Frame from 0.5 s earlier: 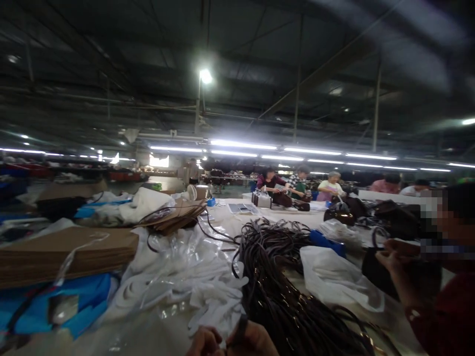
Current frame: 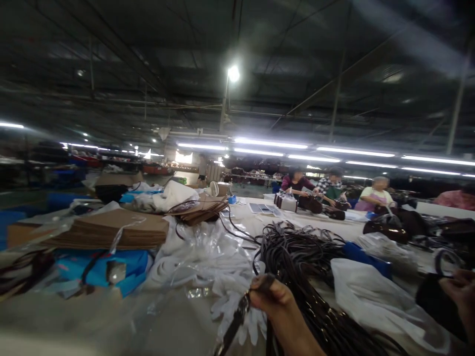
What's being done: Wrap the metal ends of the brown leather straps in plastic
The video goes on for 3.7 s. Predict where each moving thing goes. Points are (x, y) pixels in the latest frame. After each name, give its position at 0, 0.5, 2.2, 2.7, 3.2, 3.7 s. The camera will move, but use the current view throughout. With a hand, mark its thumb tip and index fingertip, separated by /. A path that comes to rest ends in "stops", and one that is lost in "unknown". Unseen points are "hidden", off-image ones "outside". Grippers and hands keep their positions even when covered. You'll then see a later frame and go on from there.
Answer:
brown leather strap: (249, 297) (221, 286) hidden hidden (209, 351) (227, 326)
clear plastic sleeve: (226, 342) outside hidden hidden hidden outside
right hand: (251, 292)/(252, 286) (217, 289)/(222, 281) unknown

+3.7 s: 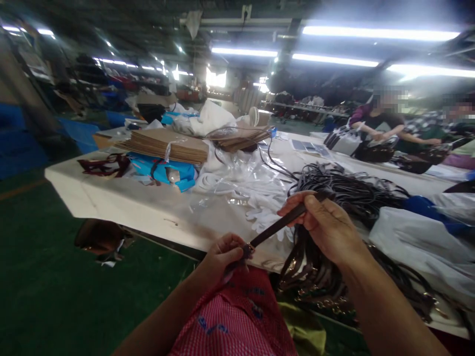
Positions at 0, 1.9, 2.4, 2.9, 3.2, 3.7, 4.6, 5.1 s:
brown leather strap: (278, 226) (237, 208) (276, 147) (282, 112) (240, 158) (251, 152) (265, 170) (303, 153)
clear plastic sleeve: (226, 277) (92, 260) (190, 232) (209, 227) (221, 197) (196, 201) (252, 191) (289, 175)
left hand: (246, 250)/(244, 250) (135, 219)/(137, 222) (183, 195)/(188, 201) (230, 160)/(230, 165) (276, 88)/(271, 110) (237, 159)/(223, 169) (325, 102)/(293, 127) (422, 30)/(363, 63)

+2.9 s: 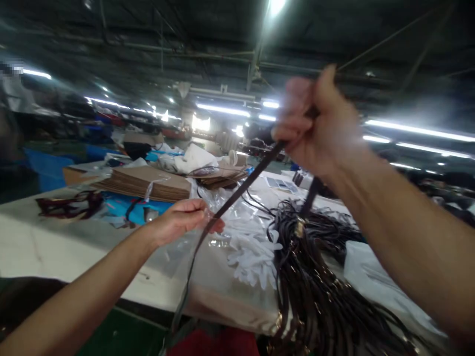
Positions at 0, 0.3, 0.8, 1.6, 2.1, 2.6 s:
brown leather strap: (245, 185) (217, 215) (228, 203) (238, 224) (263, 212) (288, 228)
clear plastic sleeve: (187, 285) (200, 253) (177, 254) (227, 245) (255, 229) (284, 237)
left hand: (209, 215)/(210, 216) (239, 172)/(239, 178) (216, 213)/(204, 218) (270, 182)/(256, 190) (311, 151)/(290, 158) (337, 159)/(314, 169)
right hand: (323, 72)/(295, 90) (245, 135)/(226, 152) (267, 164)/(270, 170) (291, 144)/(292, 151) (321, 132)/(328, 137) (326, 158)/(332, 163)

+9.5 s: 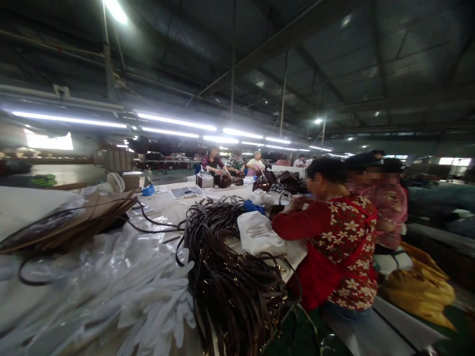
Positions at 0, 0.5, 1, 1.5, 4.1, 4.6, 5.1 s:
brown leather strap: hidden hidden (202, 355) outside hidden hidden outside

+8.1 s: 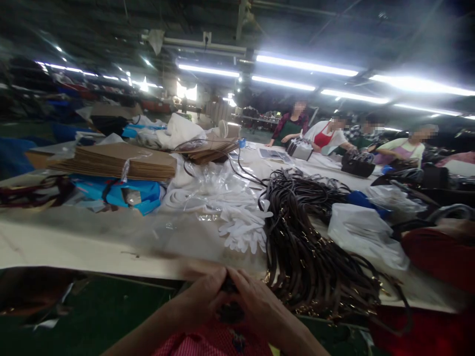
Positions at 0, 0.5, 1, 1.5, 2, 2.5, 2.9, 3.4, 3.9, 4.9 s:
brown leather strap: (229, 300) (223, 292) (218, 291) (207, 251) (204, 253) (211, 251) (213, 252) (213, 236) (218, 239) (227, 244)
clear plastic sleeve: (229, 300) (223, 292) (218, 291) (207, 251) (204, 253) (211, 251) (213, 252) (213, 235) (218, 237) (227, 243)
white wrapping strip: hidden hidden (259, 198) (259, 203) (260, 204) (264, 215) (266, 215) (219, 235) (214, 238) (230, 243)
left hand: (229, 294)/(234, 285) (225, 289)/(231, 285) (218, 274)/(227, 282) (198, 246)/(204, 252) (197, 249)/(199, 253) (203, 246)/(206, 253) (204, 247)/(208, 253) (211, 231)/(216, 240) unknown
right hand: (236, 296)/(224, 269) (226, 297)/(216, 279) (218, 281)/(215, 279) (255, 220)/(254, 222) (257, 213)/(261, 211) (262, 219)/(258, 215) (265, 217)/(262, 225) (231, 242)/(225, 230) (226, 245)/(220, 240) (228, 246)/(232, 246)

